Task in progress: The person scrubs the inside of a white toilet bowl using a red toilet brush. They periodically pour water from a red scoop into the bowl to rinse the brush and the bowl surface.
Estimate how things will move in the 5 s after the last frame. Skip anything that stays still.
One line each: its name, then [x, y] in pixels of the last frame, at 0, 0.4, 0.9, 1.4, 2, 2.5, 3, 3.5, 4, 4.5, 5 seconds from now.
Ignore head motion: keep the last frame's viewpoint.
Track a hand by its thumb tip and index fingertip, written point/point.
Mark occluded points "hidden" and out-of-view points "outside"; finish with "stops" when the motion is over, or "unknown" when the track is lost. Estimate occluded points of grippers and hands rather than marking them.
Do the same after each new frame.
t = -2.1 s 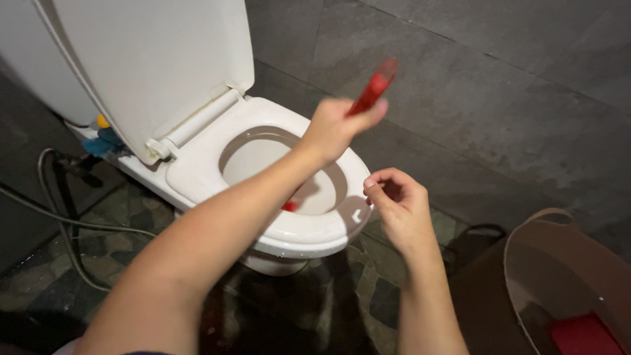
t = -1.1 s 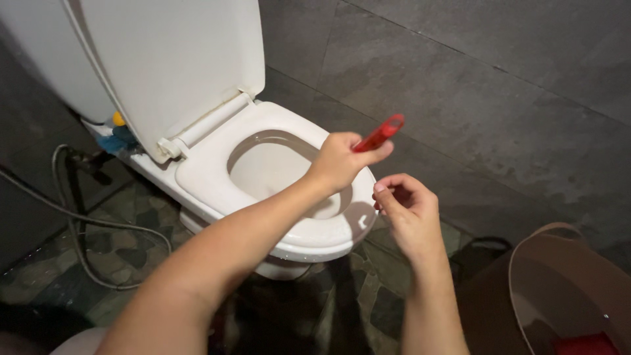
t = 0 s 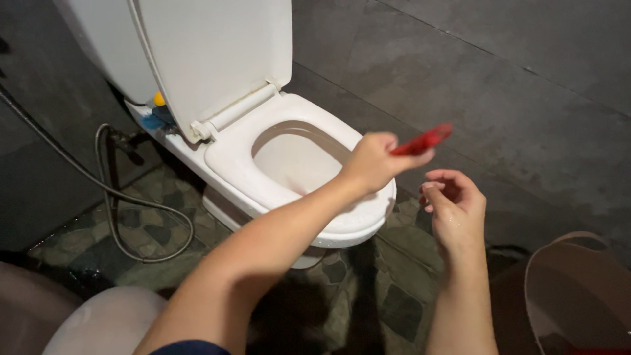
red toilet brush: [373, 166] [383, 173] [398, 183] [415, 180] [399, 197] [377, 194] [372, 196] [376, 191] [377, 193] [379, 193] [407, 189]
left hand: [433, 158]/[398, 167] [448, 173]/[416, 178] [472, 189]/[432, 191] [489, 191]/[451, 191] [431, 203]/[419, 205] [401, 200]/[401, 196] [403, 196]/[399, 195] [413, 191]/[417, 190] [410, 193]/[407, 194] [415, 192]/[410, 193] [452, 196]/[446, 191]
right hand: [426, 188]/[428, 176] [433, 186]/[433, 174] [450, 186]/[449, 175] [517, 182]/[474, 170] [488, 169]/[468, 179] [432, 168]/[418, 178] [412, 164]/[401, 181] [433, 150]/[419, 174] [424, 152]/[413, 173] [426, 153]/[416, 172] [461, 153]/[448, 180]

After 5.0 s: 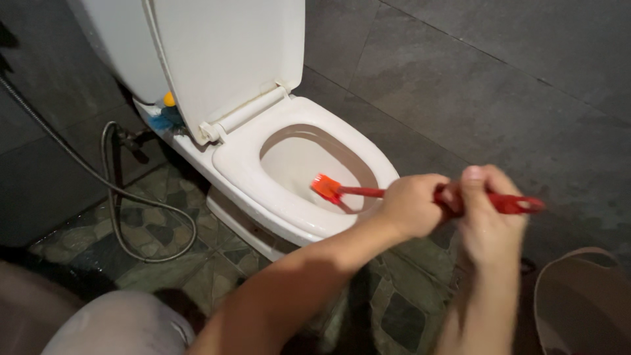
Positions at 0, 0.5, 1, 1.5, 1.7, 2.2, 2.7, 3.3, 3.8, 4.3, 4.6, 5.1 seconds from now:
red toilet brush: [414, 197] [407, 194] [418, 198] [416, 199] [402, 197] [402, 194] [398, 193] [398, 207] [402, 205] [379, 196] [381, 183] [318, 137]
left hand: [460, 205]/[453, 199] [450, 205]/[442, 200] [457, 212]/[452, 204] [455, 211]/[448, 208] [442, 209]/[435, 206] [440, 208]/[430, 204] [438, 203]/[434, 200] [434, 215]/[431, 212] [429, 210]/[424, 210] [420, 211]/[414, 209] [408, 194]/[413, 187] [361, 115]/[333, 137]
right hand: [472, 162]/[458, 189] [463, 183]/[455, 193] [465, 193]/[456, 203] [457, 192]/[448, 210] [444, 194]/[438, 207] [443, 193]/[437, 209] [444, 181]/[438, 200] [444, 181]/[436, 199] [456, 167]/[456, 192] [447, 166]/[428, 181] [445, 161]/[420, 163] [464, 161]/[438, 161]

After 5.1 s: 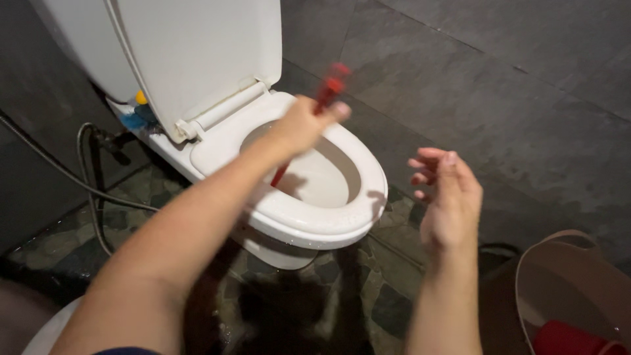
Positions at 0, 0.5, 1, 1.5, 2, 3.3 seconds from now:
red toilet brush: [304, 133] [288, 109] [277, 95] [300, 98] [307, 102] [314, 136]
left hand: [346, 109]/[318, 133] [335, 92]/[307, 110] [322, 65]/[303, 78] [340, 86]/[319, 96] [346, 97]/[326, 103] [359, 129]/[338, 137]
right hand: [448, 152]/[423, 154] [414, 162]/[401, 166] [415, 165]/[403, 170] [425, 167]/[412, 173] [442, 167]/[429, 173] [422, 173]/[412, 179]

